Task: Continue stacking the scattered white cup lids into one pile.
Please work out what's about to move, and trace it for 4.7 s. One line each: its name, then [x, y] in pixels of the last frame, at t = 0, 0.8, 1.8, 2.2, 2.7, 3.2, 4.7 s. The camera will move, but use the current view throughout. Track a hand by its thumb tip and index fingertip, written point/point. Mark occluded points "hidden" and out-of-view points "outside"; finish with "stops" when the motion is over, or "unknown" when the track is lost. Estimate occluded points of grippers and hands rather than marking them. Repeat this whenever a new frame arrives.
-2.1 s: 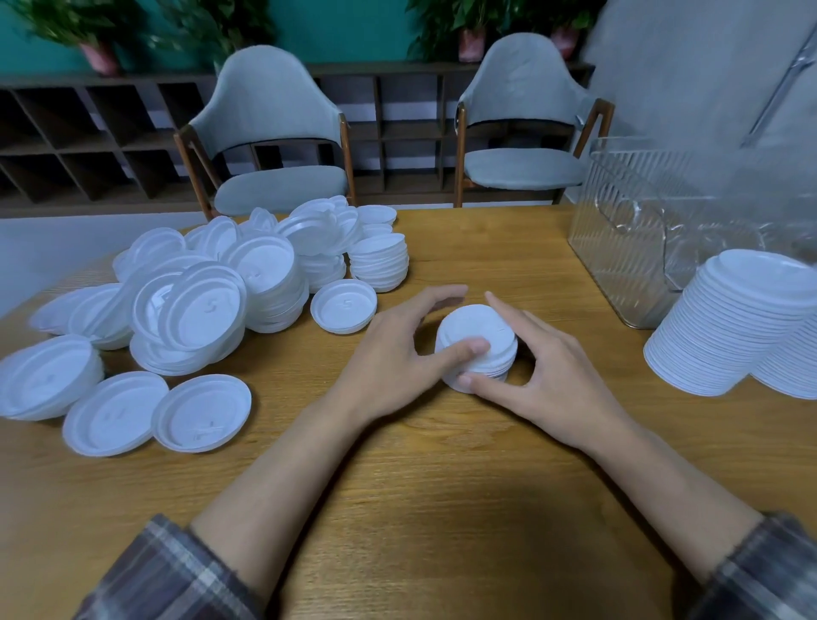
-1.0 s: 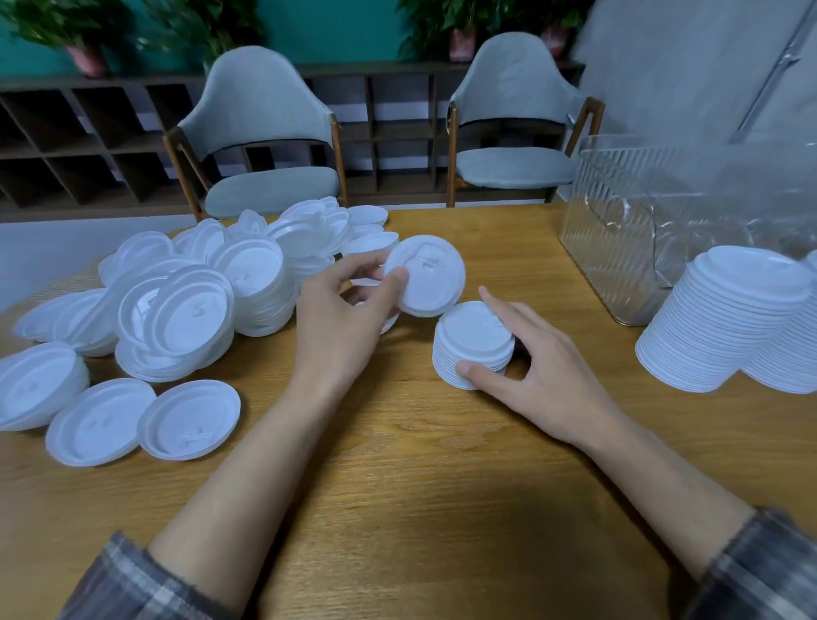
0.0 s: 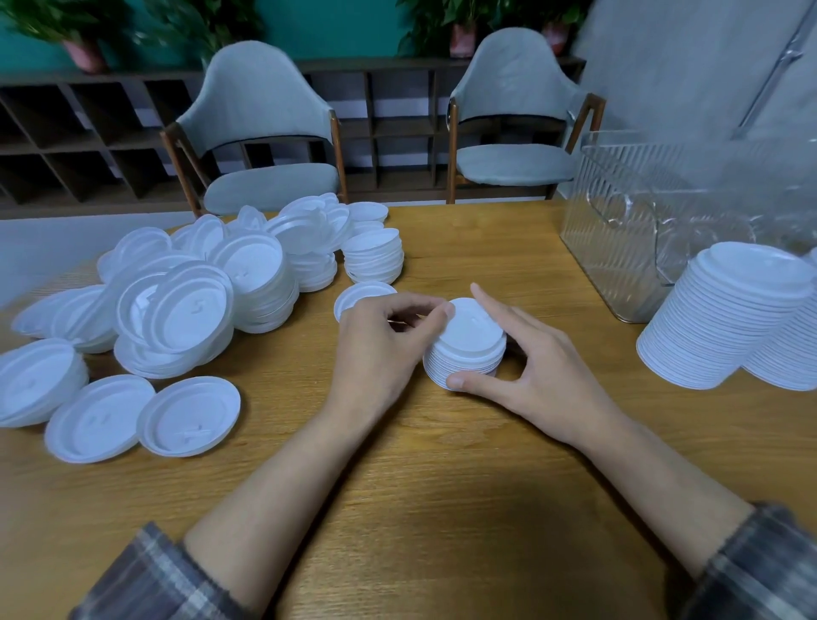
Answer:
white cup lid: [364, 302] [391, 288] [469, 319] [466, 324] [469, 322] [468, 319] hidden
short stack of white cup lids: [374, 256] [374, 256] [374, 256] [374, 256] [374, 256] [377, 257] [386, 288]
white cup lid: hidden hidden hidden hidden hidden [373, 240] [472, 310]
left hand: [444, 308]/[448, 309] [403, 314]/[406, 283] [437, 302]/[446, 295] [436, 306]/[446, 303] [392, 293]/[394, 266] [373, 280]/[379, 260] [450, 299]/[454, 290]
right hand: [453, 384]/[471, 284] [459, 371]/[485, 278] [455, 371]/[474, 275] [451, 376]/[464, 284] [452, 370]/[465, 286] [453, 370]/[464, 287] [459, 360]/[478, 274]

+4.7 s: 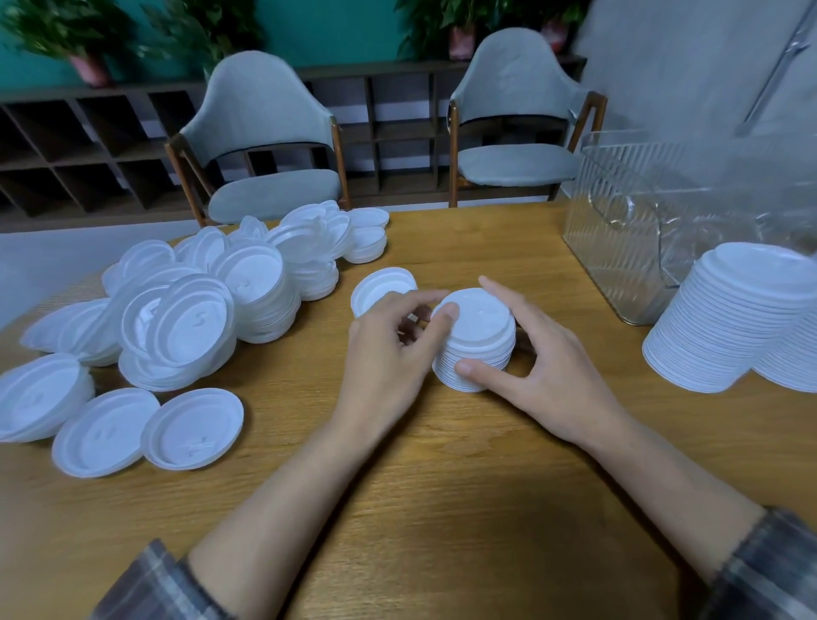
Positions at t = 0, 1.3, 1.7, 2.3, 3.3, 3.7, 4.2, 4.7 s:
white cup lid: [383, 290] [411, 265] [456, 302] [469, 320] [473, 323] [473, 323] hidden hidden
white cup lid: hidden hidden hidden [377, 294] [383, 292] [382, 285] [451, 294] [472, 317]
left hand: [451, 307]/[454, 297] [393, 275]/[389, 254] [434, 300]/[432, 268] [455, 343]/[447, 279] [402, 316]/[395, 294] [393, 316]/[392, 293] [423, 298]/[430, 260] [460, 325]/[455, 281]
right hand: [460, 369]/[478, 281] [460, 366]/[480, 282] [460, 365]/[488, 267] [458, 369]/[476, 284] [460, 374]/[474, 285] [458, 373]/[474, 284] [460, 363]/[470, 294] [461, 364]/[480, 282]

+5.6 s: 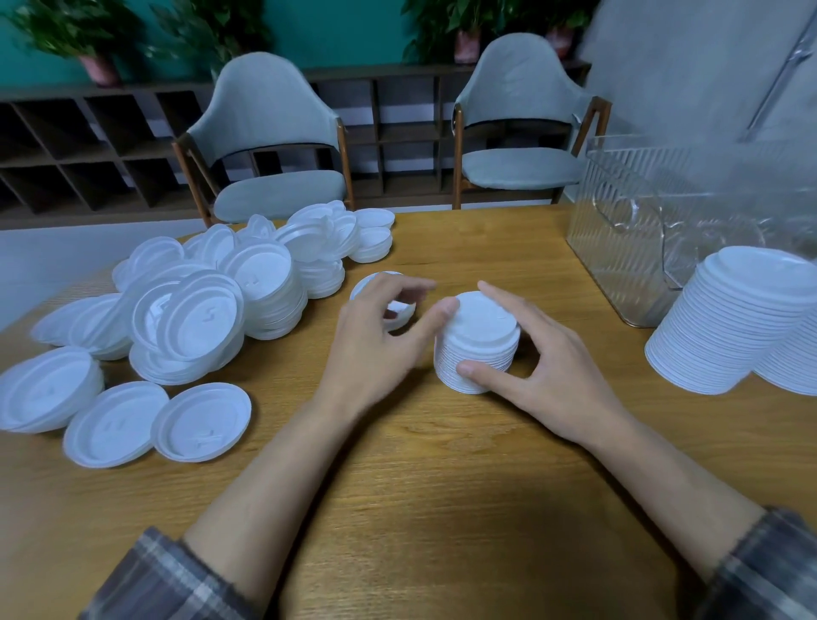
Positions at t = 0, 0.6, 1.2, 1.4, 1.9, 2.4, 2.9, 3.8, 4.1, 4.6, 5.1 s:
white cup lid: [383, 295] [388, 284] [457, 285] [474, 300] [474, 305] [476, 315] [477, 316] [479, 317] [484, 315] [486, 316] hidden
white cup lid: hidden hidden hidden [383, 298] [383, 298] [383, 298] [383, 298] [383, 298] [388, 301] [409, 272] [464, 307]
left hand: [456, 308]/[438, 289] [396, 322]/[408, 294] [415, 293]/[424, 253] [441, 314]/[454, 282] [467, 330]/[457, 269] [466, 333]/[457, 278] [505, 333]/[455, 302] [456, 308]/[438, 298] [397, 328]/[407, 306] [402, 280]/[401, 260] [426, 290]/[427, 283]
right hand: [463, 371]/[477, 284] [466, 367]/[484, 281] [467, 356]/[496, 264] [468, 357]/[497, 265] [469, 357]/[494, 271] [466, 361]/[486, 276] [470, 366]/[484, 277] [463, 368]/[475, 290] [467, 363]/[481, 287] [471, 353]/[484, 285] [462, 362]/[494, 264]

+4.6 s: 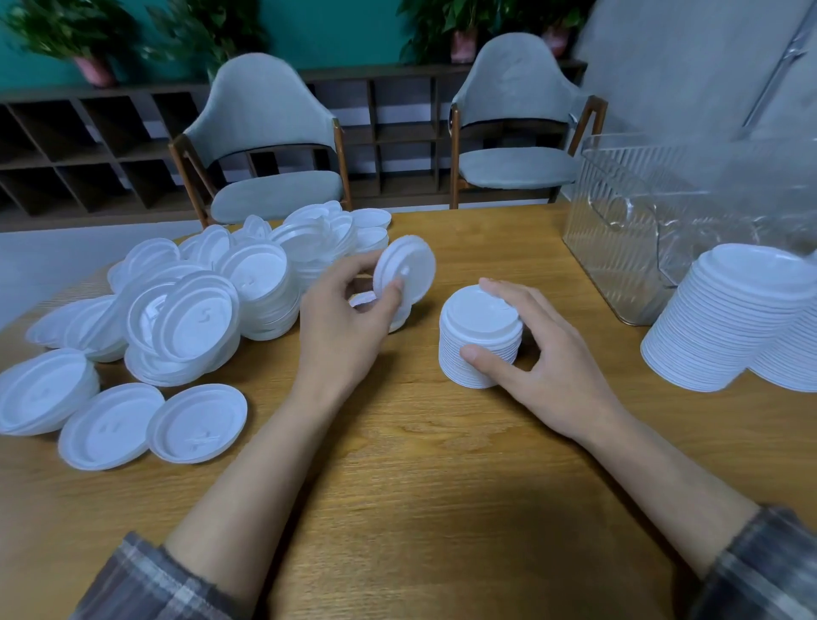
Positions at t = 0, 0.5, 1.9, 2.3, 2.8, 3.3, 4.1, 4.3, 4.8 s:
stack of white cup lids: [480, 337] [472, 350] [468, 347] [479, 337] [478, 338] [469, 351] [467, 345] stops
white cup lid: [405, 271] [459, 306] [469, 321] [480, 313] [480, 313] hidden hidden hidden hidden
white cup lid: [382, 311] [382, 311] [382, 311] [382, 311] [393, 284] [451, 311] [468, 316] [467, 317] [462, 323]
left hand: [398, 279]/[397, 260] [422, 289]/[423, 282] [478, 350]/[453, 278] [404, 315]/[395, 287] [392, 292]/[390, 277] [419, 291]/[424, 263] [469, 329]/[461, 285] [476, 346]/[462, 289] [464, 342]/[455, 287]
right hand: [467, 352]/[480, 284] [458, 361]/[489, 263] [458, 375]/[470, 286] [463, 365]/[483, 281] [463, 361]/[483, 281] [456, 364]/[481, 271] [458, 367]/[474, 276] [455, 372]/[468, 287] [450, 393]/[464, 300]

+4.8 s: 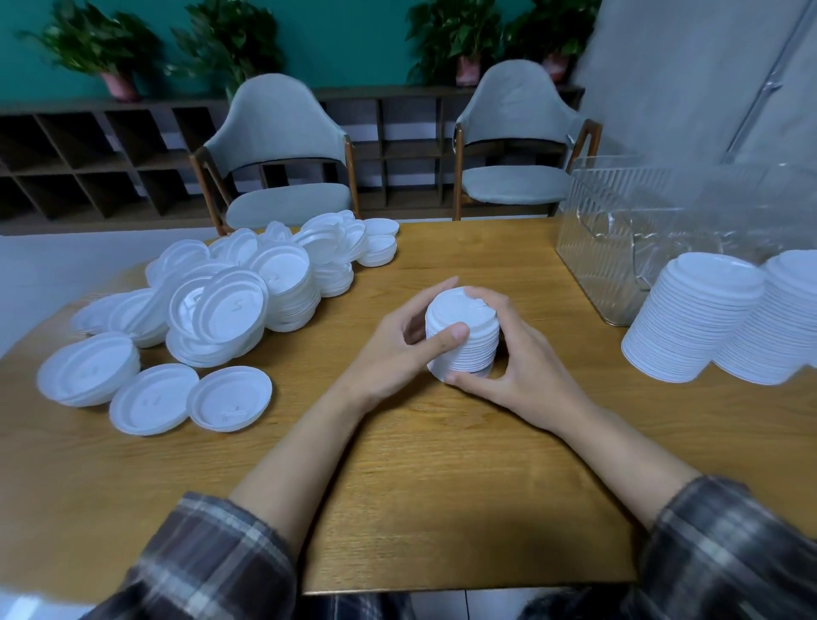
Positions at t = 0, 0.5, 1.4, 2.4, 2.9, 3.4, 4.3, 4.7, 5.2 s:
stack of white cup lids: [462, 335] [433, 355] [369, 381] [487, 328] [462, 331] [458, 325] [469, 322] stops
white cup lid: [461, 313] [431, 330] [360, 359] [489, 303] hidden hidden hidden hidden hidden
white cup lid: [230, 398] [230, 398] [257, 406] [408, 291] [434, 288] [458, 298] [471, 297] stops
white cup lid: [153, 399] [153, 399] [155, 411] [345, 331] [345, 331] [345, 331] [345, 331] [366, 323] [395, 284]
left hand: [462, 332]/[456, 285] [386, 373]/[382, 352] [262, 438]/[247, 403] [396, 292]/[397, 299] [410, 260]/[416, 266] [474, 307]/[456, 267] [411, 319]/[401, 305] [381, 339]/[393, 313] [401, 302]/[391, 280]
right hand: [450, 379]/[463, 297] [417, 404]/[437, 310] [358, 431]/[368, 332] [467, 362]/[489, 287] [447, 341]/[469, 272] [445, 344]/[478, 258] [455, 344]/[474, 276] stops

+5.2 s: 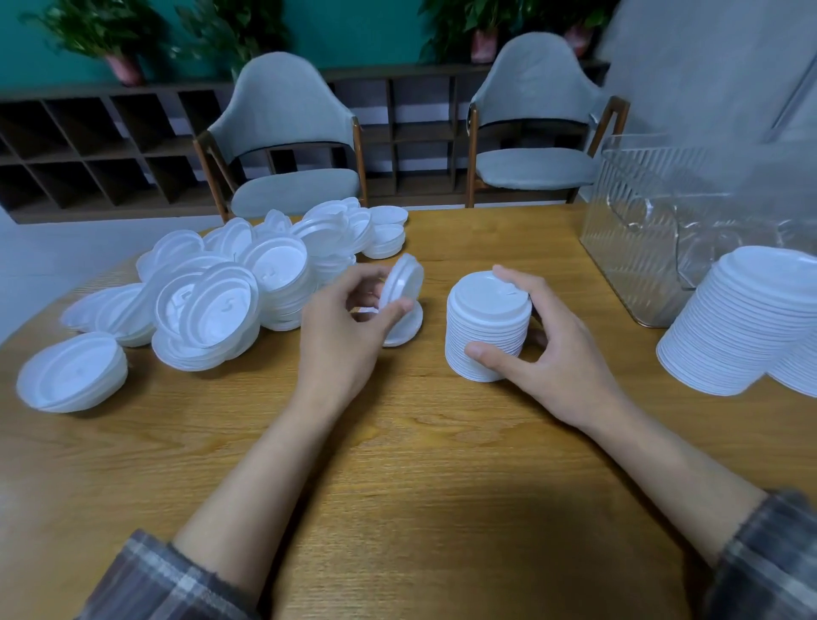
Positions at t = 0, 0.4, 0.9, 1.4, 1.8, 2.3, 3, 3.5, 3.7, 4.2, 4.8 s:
stack of white cup lids: [486, 326] [487, 329] [474, 334] [475, 336] [481, 330] [484, 327] [472, 334] [471, 334] [469, 331] [462, 331] [426, 350]
white cup lid: [401, 286] [438, 278] [477, 299] [478, 304] [484, 300] [490, 298] hidden hidden hidden hidden hidden
white cup lid: [394, 323] [394, 323] [394, 323] [394, 323] [394, 323] [400, 293] [471, 297] [471, 301] [470, 301] [461, 303] [421, 326]
left hand: [409, 301]/[399, 277] [402, 281]/[407, 262] [463, 297]/[450, 270] [470, 320]/[457, 269] [441, 315]/[430, 277] [394, 306]/[392, 283] [443, 296]/[447, 272] [474, 322]/[456, 273] [467, 319]/[455, 275] [452, 311]/[441, 274] [310, 348]/[259, 288]
right hand: [471, 347]/[493, 272] [475, 337]/[499, 262] [465, 350]/[486, 270] [464, 355]/[493, 281] [466, 354]/[489, 276] [470, 351]/[492, 274] [465, 348]/[499, 252] [465, 351]/[486, 277] [450, 380]/[480, 279] [444, 381]/[476, 278] [409, 402]/[438, 295]

